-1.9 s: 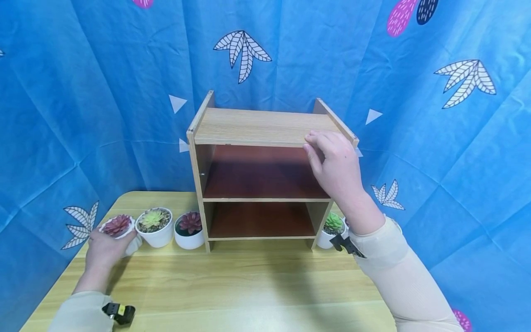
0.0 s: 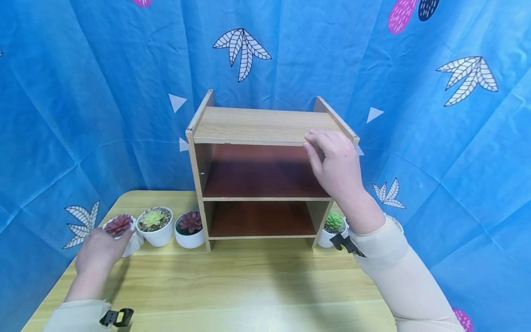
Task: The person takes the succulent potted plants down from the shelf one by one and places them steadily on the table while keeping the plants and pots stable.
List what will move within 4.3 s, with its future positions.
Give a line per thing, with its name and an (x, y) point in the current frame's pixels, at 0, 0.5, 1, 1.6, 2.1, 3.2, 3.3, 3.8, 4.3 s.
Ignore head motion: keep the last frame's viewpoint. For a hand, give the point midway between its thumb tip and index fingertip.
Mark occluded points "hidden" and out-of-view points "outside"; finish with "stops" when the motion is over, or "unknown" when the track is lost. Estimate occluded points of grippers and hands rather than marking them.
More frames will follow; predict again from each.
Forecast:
left hand: (107, 233) (117, 225) (124, 215) (137, 196) (153, 184) (178, 173) (181, 173) (191, 168) (207, 166)

